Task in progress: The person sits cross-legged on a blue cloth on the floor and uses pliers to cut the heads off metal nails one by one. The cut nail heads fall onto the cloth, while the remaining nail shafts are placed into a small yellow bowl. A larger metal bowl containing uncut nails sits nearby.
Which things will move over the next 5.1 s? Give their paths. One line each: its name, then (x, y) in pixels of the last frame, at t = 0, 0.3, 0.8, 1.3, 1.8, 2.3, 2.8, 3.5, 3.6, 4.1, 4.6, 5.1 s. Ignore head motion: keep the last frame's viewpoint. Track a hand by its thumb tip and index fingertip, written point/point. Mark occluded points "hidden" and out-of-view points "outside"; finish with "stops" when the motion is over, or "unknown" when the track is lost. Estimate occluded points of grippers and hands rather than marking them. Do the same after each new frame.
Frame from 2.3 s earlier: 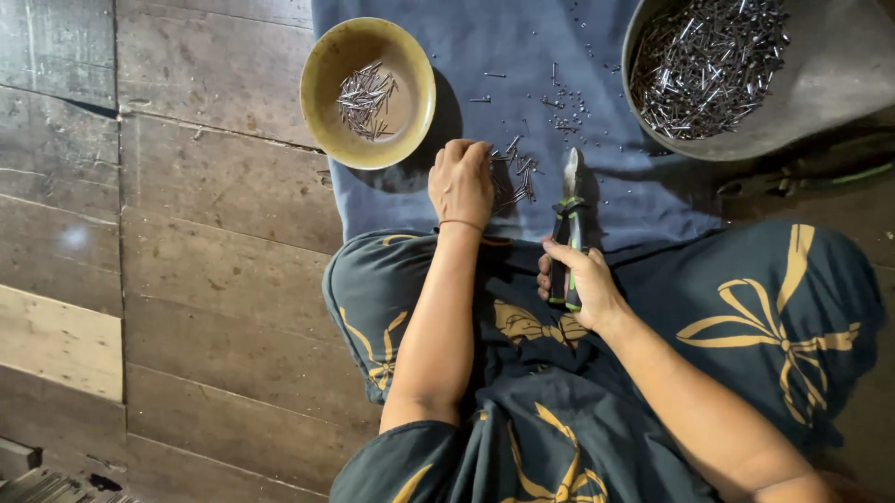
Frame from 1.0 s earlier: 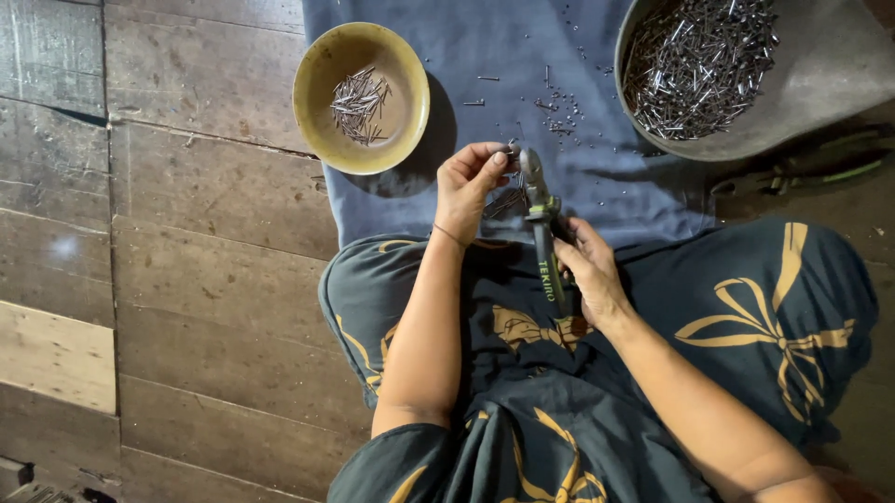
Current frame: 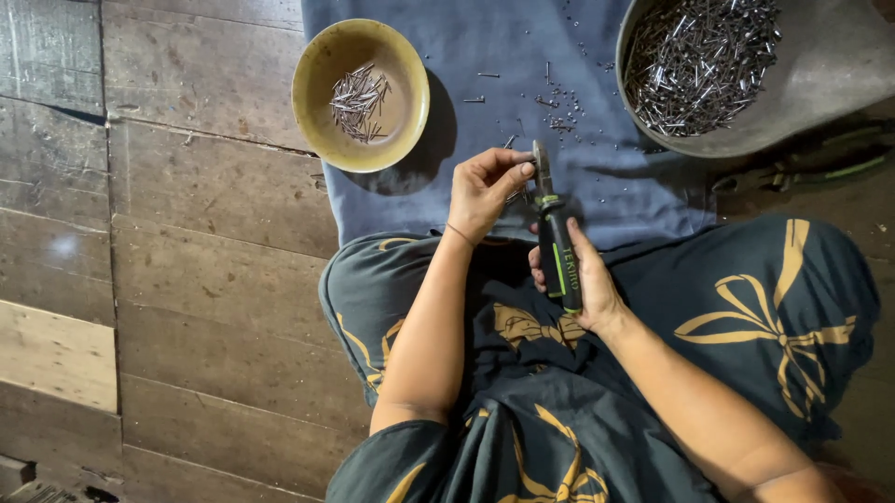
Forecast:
black and green cutting pliers: (551, 221) (545, 221) (548, 229) (547, 240) (579, 217) (575, 217) (581, 214) (566, 213) (565, 215) (554, 214) (546, 223) (554, 225)
left hand: (537, 166)/(532, 159) (535, 168)/(529, 162) (545, 177)/(539, 169) (542, 181)/(536, 181) (442, 131)/(411, 116) (504, 172)/(499, 170) (491, 147)/(489, 137) (488, 174)/(481, 170) (491, 176)/(487, 171) (507, 163)/(508, 155) (520, 170)/(507, 149) (528, 169)/(517, 148)
right hand: (572, 218)/(531, 232) (591, 216)/(523, 228) (554, 229)/(521, 241) (521, 264)/(519, 261) (552, 239)/(547, 234) (545, 242)/(546, 237) (553, 237)/(553, 232) (580, 217)/(552, 223) (585, 221)/(555, 222) (573, 232)/(561, 218) (561, 232)/(549, 231) (562, 233)/(541, 233)

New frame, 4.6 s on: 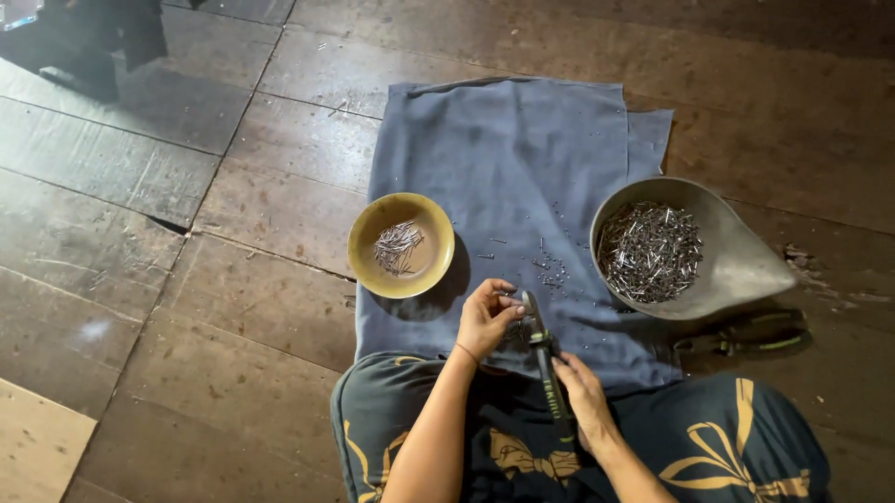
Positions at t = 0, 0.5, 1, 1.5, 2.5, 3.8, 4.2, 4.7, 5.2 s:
black and green cutting pliers: (543, 354) (549, 355) (548, 354) (549, 355) (550, 356) (542, 370) (543, 368) (569, 353) (565, 353)
small metal nail: (516, 302) (526, 300) (530, 302) (533, 305) (539, 308) (532, 319) (526, 309) hidden hidden
left hand: (521, 309)/(512, 292) (528, 308)/(520, 291) (529, 309)/(528, 307) (532, 309)/(530, 307) (541, 312)/(537, 304) (533, 322)/(531, 320) (528, 313)/(526, 313) (494, 310)/(492, 302) (503, 324)/(501, 319)
right hand: (555, 362)/(545, 361) (555, 362)/(538, 363) (554, 363)/(536, 362) (561, 365)/(534, 376) (563, 350)/(527, 373) (530, 399)/(521, 395) (535, 395)/(520, 392) (551, 372)/(547, 371) (544, 376)/(545, 373)

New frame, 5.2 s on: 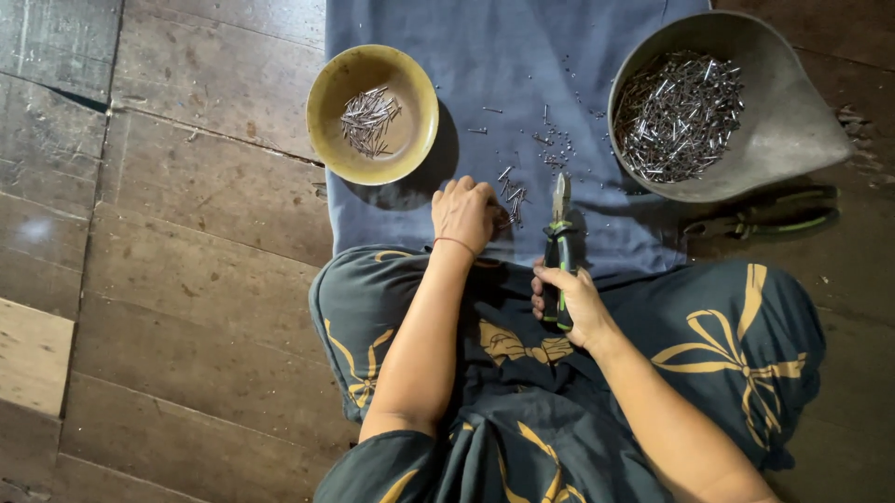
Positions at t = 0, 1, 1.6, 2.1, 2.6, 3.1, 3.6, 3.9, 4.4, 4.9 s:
black and green cutting pliers: (559, 245) (533, 254) (546, 247) (543, 245) (541, 257) (538, 266) (557, 250) (557, 252) (557, 244) (537, 250)
small metal nail: hidden (507, 175) (529, 191) (534, 192) (538, 200) (533, 206) hidden hidden hidden hidden
left hand: (492, 212)/(489, 206) (508, 181)/(502, 170) (533, 198)/(523, 176) (531, 195)/(528, 191) (535, 203)/(535, 201) (527, 207)/(528, 210) (465, 160)/(459, 153) (515, 203)/(513, 198) (510, 186)/(513, 164) (516, 180)/(514, 177)
right hand: (535, 269)/(535, 265) (540, 267)/(536, 254) (564, 245)/(527, 254) (582, 242)/(515, 248) (538, 261)/(508, 275) (521, 274)/(509, 287) (538, 263)/(530, 270) (535, 264)/(527, 270) (570, 240)/(533, 262) (543, 262)/(539, 252)

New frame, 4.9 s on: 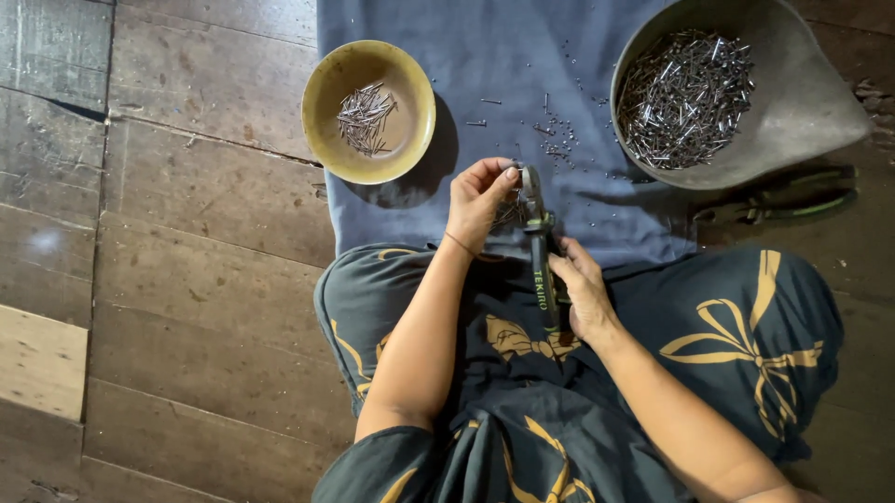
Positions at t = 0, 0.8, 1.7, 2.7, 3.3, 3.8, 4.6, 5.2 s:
black and green cutting pliers: (540, 242) (546, 235) (544, 251) (567, 237) (564, 237) (566, 229) (577, 222) (545, 239)
small metal nail: (516, 168) (537, 181) (539, 195) hidden hidden hidden hidden hidden
left hand: (516, 171)/(514, 167) (534, 185)/(531, 180) (538, 197)/(537, 194) (505, 193)/(499, 182) (515, 192)/(516, 173) (524, 171)/(514, 165) (527, 180)/(514, 159) (519, 172)/(507, 155)
right hand: (546, 253)/(542, 244) (580, 231)/(520, 247) (526, 261)/(515, 269) (543, 252)/(536, 255) (540, 254)/(535, 258) (572, 241)/(550, 240) (590, 226)/(553, 229) (552, 256)/(554, 238)

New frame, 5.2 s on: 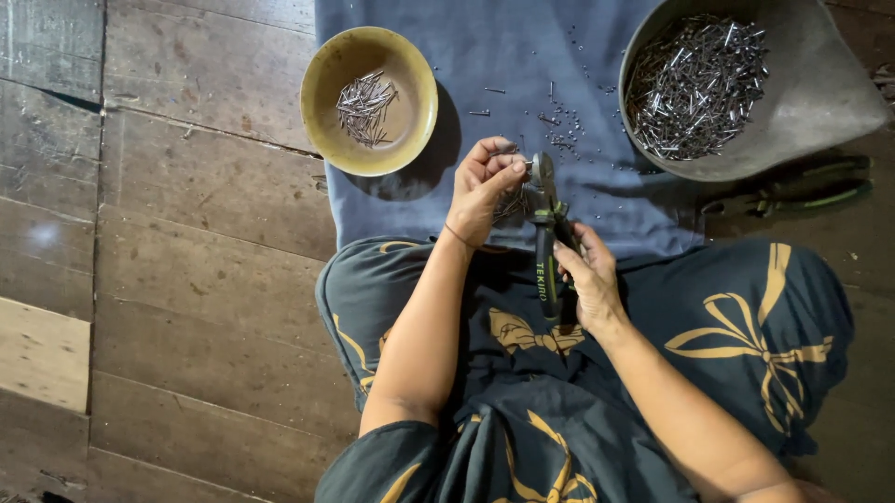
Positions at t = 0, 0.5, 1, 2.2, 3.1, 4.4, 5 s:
black and green cutting pliers: (548, 232) (554, 227) (562, 227) (551, 245) (571, 231) (574, 227) (567, 225)
small metal nail: (526, 163) (537, 170) (548, 173) (548, 186) hidden hidden hidden
left hand: (523, 164)/(510, 145) (536, 174)/(522, 152) (548, 180)/(544, 166) (546, 189)/(545, 187) (499, 192)/(496, 191) (508, 200)/(501, 199) (518, 165)/(523, 144)
right hand: (556, 249)/(557, 231) (568, 232)/(555, 229) (582, 227)/(539, 243) (534, 252)/(524, 265) (549, 244)/(542, 250) (548, 244)/(548, 248) (571, 239)/(553, 235)

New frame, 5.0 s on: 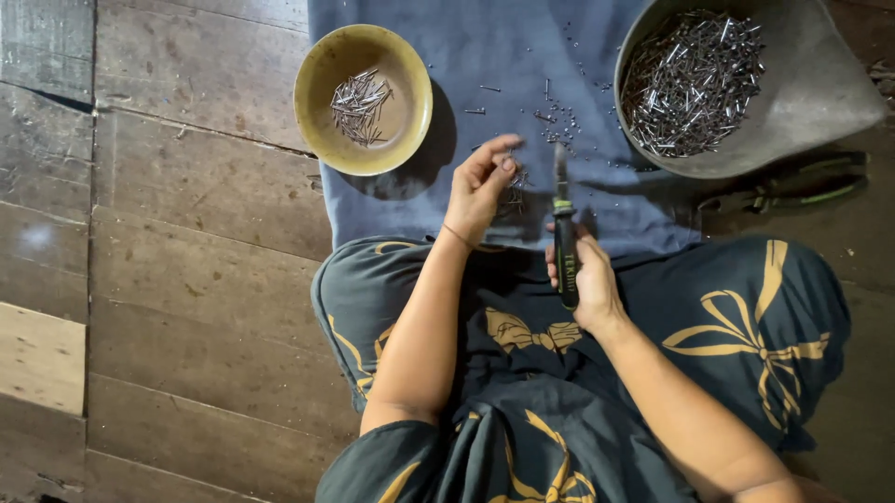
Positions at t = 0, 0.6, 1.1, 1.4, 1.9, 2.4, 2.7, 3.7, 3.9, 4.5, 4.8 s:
black and green cutting pliers: (564, 222) (555, 224) (550, 226) (547, 230) (552, 241) (547, 245) (559, 237) (569, 226) (559, 224) (552, 227) (544, 231)
small metal nail: (510, 156) (532, 169) (540, 171) (546, 176) (552, 184) (543, 184) hidden hidden hidden hidden hidden
small metal nail: hidden hidden hidden hidden hidden hidden hidden hidden (511, 156) (527, 171) (521, 166)
left hand: (514, 162)/(519, 141) (531, 171)/(529, 165) (538, 174)/(535, 166) (545, 182)/(540, 173) (550, 186)/(545, 183) (540, 186)/(539, 188) (455, 137)/(445, 131) (499, 165)/(494, 160) (508, 163)/(511, 155) (526, 175)/(531, 171) (520, 168)/(525, 166)
right hand: (568, 237)/(549, 232) (569, 228)/(539, 231) (582, 226)/(525, 241) (592, 225)/(516, 231) (534, 248)/(517, 258) (526, 259)/(519, 268) (540, 250)/(532, 256) (579, 225)/(546, 239) (571, 239)/(558, 232) (560, 234)/(553, 224) (553, 243)/(551, 232)

